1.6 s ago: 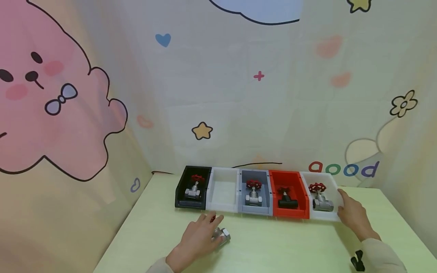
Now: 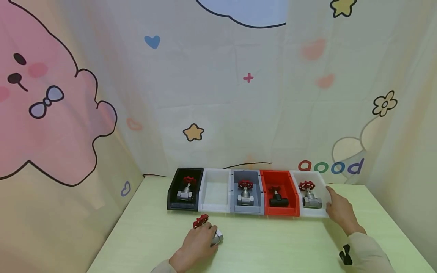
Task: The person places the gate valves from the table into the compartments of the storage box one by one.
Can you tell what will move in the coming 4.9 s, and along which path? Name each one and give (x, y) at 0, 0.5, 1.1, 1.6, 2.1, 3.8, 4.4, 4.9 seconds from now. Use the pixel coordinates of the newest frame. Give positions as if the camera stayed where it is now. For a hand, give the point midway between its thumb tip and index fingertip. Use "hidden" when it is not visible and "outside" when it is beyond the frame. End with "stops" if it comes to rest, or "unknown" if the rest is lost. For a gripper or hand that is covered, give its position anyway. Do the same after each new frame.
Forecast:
silver gate valve with red handwheel: (208, 230) (208, 230) (208, 230) (208, 230) (208, 228) (210, 210) (210, 199) (211, 192)
left hand: (219, 232) (218, 232) (218, 231) (217, 232) (215, 232) (215, 215) (216, 205) (217, 199)

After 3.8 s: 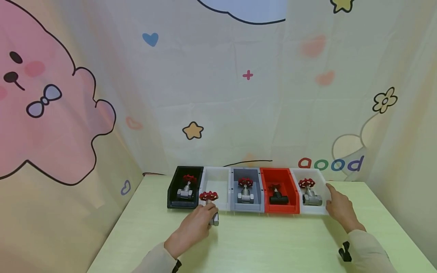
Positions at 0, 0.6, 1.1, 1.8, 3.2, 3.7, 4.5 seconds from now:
silver gate valve with red handwheel: (210, 208) (210, 197) (211, 190) (214, 185) (217, 184) stops
left hand: (215, 213) (216, 203) (217, 197) (220, 190) (221, 186) stops

